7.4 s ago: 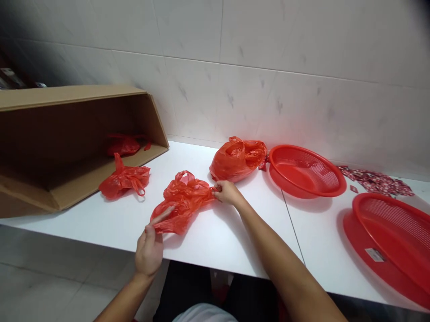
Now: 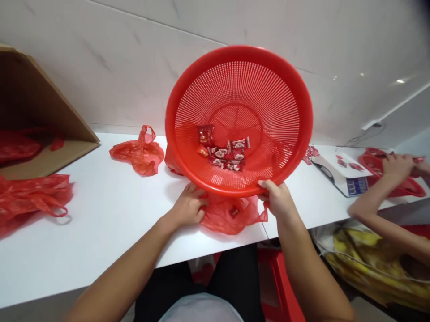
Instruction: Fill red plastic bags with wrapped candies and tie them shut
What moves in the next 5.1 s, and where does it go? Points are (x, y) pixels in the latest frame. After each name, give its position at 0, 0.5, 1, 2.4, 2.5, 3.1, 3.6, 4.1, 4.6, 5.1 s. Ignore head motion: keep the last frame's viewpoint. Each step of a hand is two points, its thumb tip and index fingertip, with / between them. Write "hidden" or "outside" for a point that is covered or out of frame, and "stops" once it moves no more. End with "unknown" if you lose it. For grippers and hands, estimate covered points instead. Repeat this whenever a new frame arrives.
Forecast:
red plastic bag: (230, 215) (225, 213) (223, 200) (220, 197) (217, 196) (197, 179) (193, 192) (209, 180) (191, 189) (190, 189)
large red plastic colander: (239, 121) hidden hidden (311, 189) stops
bunch of wrapped candies: (223, 149) (219, 180) (217, 198) (217, 197) (215, 196) hidden hidden hidden hidden hidden
left hand: (201, 210)/(206, 211) (199, 206)/(201, 207) (196, 204)/(204, 200) (192, 175)/(192, 183) (190, 175)/(192, 175) (180, 138)/(186, 122) (188, 142)/(193, 138) (200, 158)/(199, 144) (197, 150)/(205, 143) (196, 161)/(206, 162)

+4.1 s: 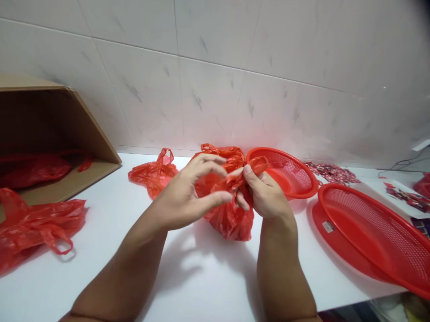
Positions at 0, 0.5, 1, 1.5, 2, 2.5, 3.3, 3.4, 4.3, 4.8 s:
red plastic bag: (232, 213) (210, 221) (209, 221) (214, 206) (218, 258) (258, 276) (44, 182) stops
red plastic bag: (155, 176) (155, 176) (155, 176) (155, 176) (155, 176) (155, 176) (155, 176) (158, 185) (199, 273) (228, 266)
left hand: (230, 197)/(230, 177) (226, 185)/(234, 173) (223, 198)/(234, 197) (190, 180)/(188, 184) (248, 206)/(247, 178) (242, 275)/(253, 276) (180, 200)/(174, 188) (183, 205)/(177, 193) (182, 262)/(176, 261) (184, 233)/(194, 219)
right hand: (242, 167)/(224, 180) (246, 195)/(225, 189) (232, 204)/(218, 201) (256, 196)/(254, 208) (235, 216)/(244, 233) (355, 293)/(315, 267) unknown

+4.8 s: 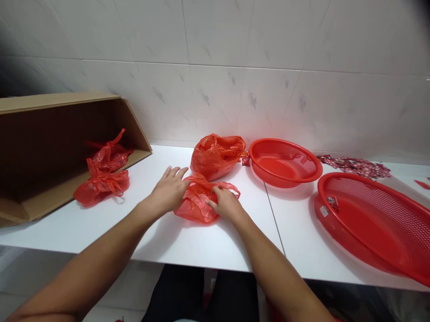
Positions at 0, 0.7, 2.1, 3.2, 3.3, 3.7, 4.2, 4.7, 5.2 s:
red plastic bag: (200, 200) (212, 210) (225, 216) (218, 213) (216, 214) (214, 212) (220, 213) (215, 207) (211, 200)
large red plastic colander: (375, 224) (375, 224) (261, 161) hidden hidden (422, 147) (381, 222) (350, 212) (350, 212)
bunch of wrapped candies: (333, 203) (333, 203) (249, 180) hidden hidden (225, 213) (225, 213) (226, 209) (226, 207)
left hand: (185, 194)/(194, 187) (201, 221)/(217, 195) (214, 211)/(216, 198) (200, 195)/(204, 194) (199, 197)/(202, 195) (197, 193)/(200, 195) (212, 200)/(210, 191) (203, 181)/(210, 181) (197, 175)/(201, 175)
right hand: (209, 203)/(212, 196) (229, 222)/(229, 205) (273, 199)/(268, 198) unknown

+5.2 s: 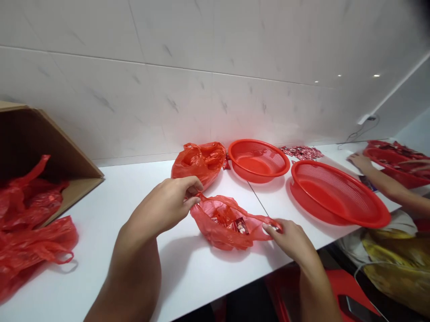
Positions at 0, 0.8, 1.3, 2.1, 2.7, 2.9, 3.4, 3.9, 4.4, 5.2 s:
red plastic bag: (226, 224) (215, 200) (216, 206) (207, 210) (204, 195) (197, 209) (167, 229) (84, 209) stops
left hand: (199, 200)/(202, 198) (200, 174)/(205, 168) (205, 185)/(207, 185) (208, 173)/(213, 166) (169, 191)/(166, 203) (179, 189)/(182, 197) (161, 227)/(163, 225) (177, 175)/(190, 173) (208, 166)/(205, 166) (198, 175)/(194, 175)
right hand: (265, 223)/(272, 225) (212, 195)/(206, 175) (205, 171)/(213, 193) (217, 179)/(214, 180) (234, 179)/(238, 186) (207, 206)/(214, 212) (193, 222)/(187, 218) (218, 179)/(214, 164) (210, 194)/(207, 187) (229, 160)/(217, 162)

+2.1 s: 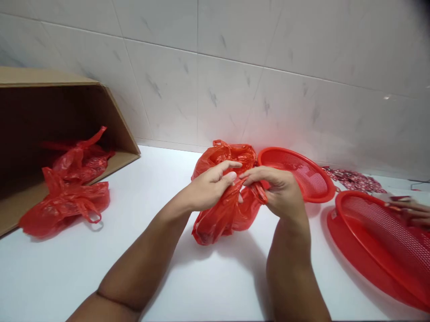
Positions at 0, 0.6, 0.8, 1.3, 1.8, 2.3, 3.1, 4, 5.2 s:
red plastic bag: (224, 215) (223, 196) (214, 210) (180, 218) (117, 177) stops
red plastic bag: hidden hidden hidden hidden hidden hidden (228, 180) (254, 239) (241, 236)
left hand: (237, 177)/(243, 169) (191, 184)/(185, 195) (202, 187)/(203, 195) (176, 217)/(177, 216) (203, 170)/(218, 172) (235, 166)/(232, 165) (225, 176)/(220, 174) (267, 287)/(233, 228) (217, 266)/(224, 261)
right hand: (246, 187)/(243, 188) (265, 191)/(267, 200) (228, 216)/(234, 224) (210, 231)/(204, 223) (244, 184)/(242, 167) (230, 197)/(228, 188) (262, 167)/(246, 165) (276, 239)/(269, 236) (285, 242)/(289, 253)

